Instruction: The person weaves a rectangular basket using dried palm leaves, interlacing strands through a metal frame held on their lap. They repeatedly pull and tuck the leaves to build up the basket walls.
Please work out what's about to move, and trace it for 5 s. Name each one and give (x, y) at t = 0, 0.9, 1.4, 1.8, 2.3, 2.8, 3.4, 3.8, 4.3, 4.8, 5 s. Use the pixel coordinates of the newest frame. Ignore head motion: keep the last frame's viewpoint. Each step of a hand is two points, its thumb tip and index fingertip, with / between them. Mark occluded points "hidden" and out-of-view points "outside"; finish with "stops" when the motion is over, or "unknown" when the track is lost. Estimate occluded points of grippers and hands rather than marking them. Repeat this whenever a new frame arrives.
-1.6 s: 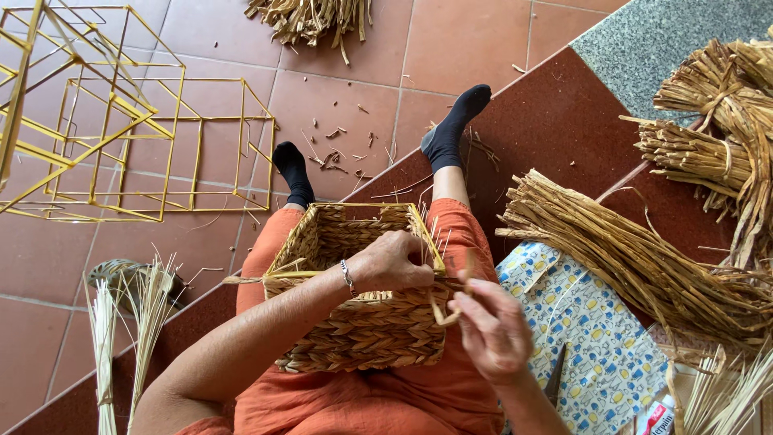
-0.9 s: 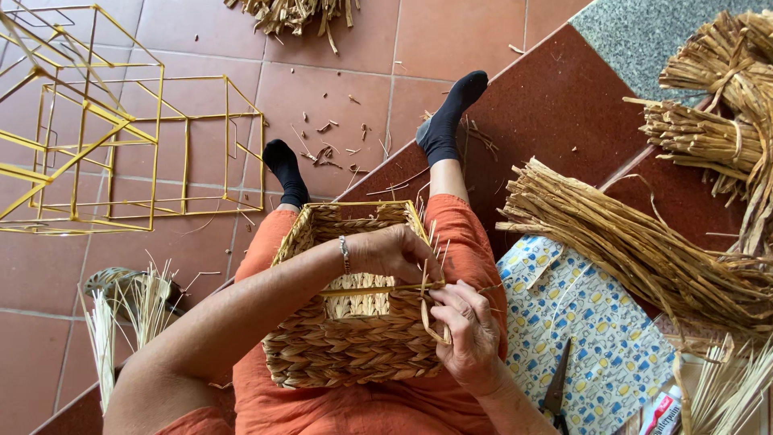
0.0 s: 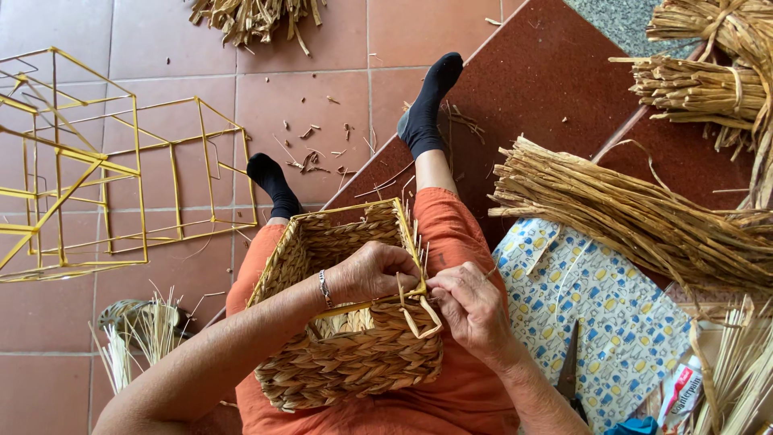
long dried palm leaf strand: hidden hidden hidden hidden hidden hidden hidden hidden (607, 255) (559, 273) (547, 271)
left hand: (413, 284)/(415, 280) (397, 305)/(412, 262) (407, 295)/(412, 272) (405, 294)/(403, 290) (405, 298)/(406, 289) (408, 292)/(407, 285) (409, 300)/(405, 292) (407, 305)/(401, 298) (409, 299)/(406, 292) (400, 294)/(405, 283) (405, 295)/(406, 284)
right hand: (432, 289)/(431, 281) (448, 255)/(447, 262) (466, 235)/(465, 240) (524, 248)/(521, 250) (510, 207)/(507, 209) (522, 241)/(516, 237) (500, 246)/(502, 240) (525, 201)/(522, 206) (530, 221)/(525, 213) (448, 292)/(448, 285) (439, 292)/(440, 282)

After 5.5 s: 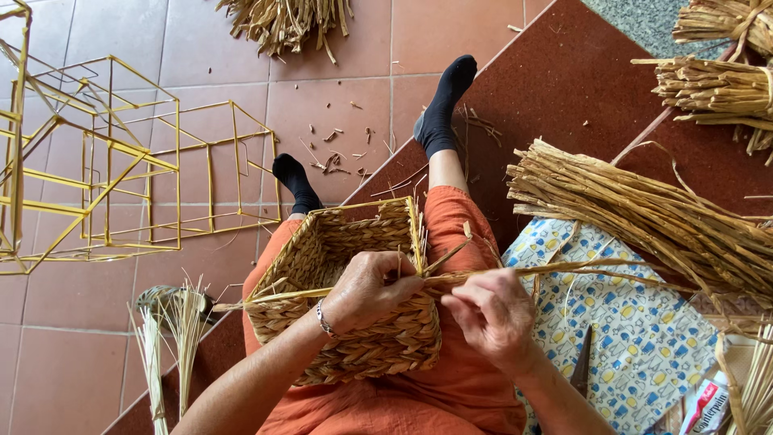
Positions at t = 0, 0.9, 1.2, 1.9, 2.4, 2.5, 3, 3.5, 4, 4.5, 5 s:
woven rectangular basket: (344, 292) (346, 292) (326, 293) (371, 239) (365, 239) (363, 237) (356, 239) (365, 238) (365, 238) (359, 237) (354, 237)
long dried palm leaf strand: (546, 268) (550, 273) (541, 269) (421, 262) (394, 270) (352, 268) (352, 267) (380, 273) (381, 271) (369, 271) (417, 268)
left hand: (420, 282)/(414, 279) (436, 286)/(410, 282) (391, 272)/(369, 281) (260, 250)/(260, 253) (292, 258)/(276, 222) (291, 255)/(252, 210) (302, 255)/(305, 237) (316, 248)/(307, 241) (307, 243)/(302, 229) (308, 244)/(301, 240) (298, 251)/(288, 251)
right hand: (438, 297)/(454, 282) (437, 267)/(440, 267) (461, 248)/(455, 250) (452, 201)/(472, 176) (369, 222)/(365, 197) (327, 245)/(314, 227) (298, 236)/(297, 233) (318, 231)/(317, 230) (319, 236)/(313, 221) (310, 229)/(308, 219) (311, 237)/(311, 234)

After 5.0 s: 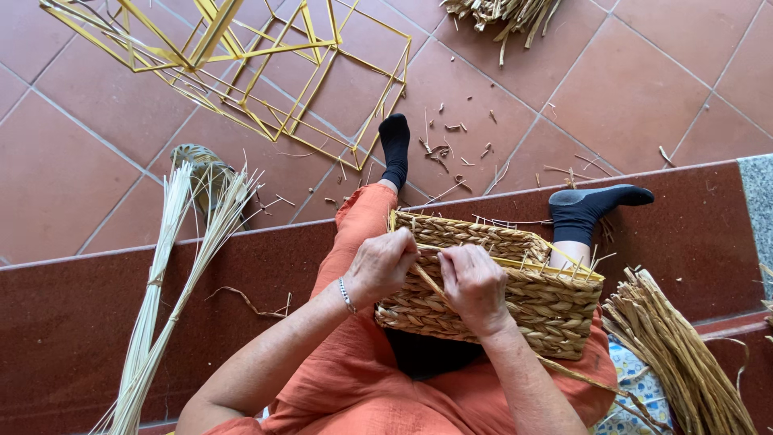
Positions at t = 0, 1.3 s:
long dried palm leaf strand: (537, 359) (565, 339)
left hand: (415, 253)/(409, 249) (444, 266)/(438, 251)
right hand: (442, 254)/(447, 253) (459, 256)/(464, 253)

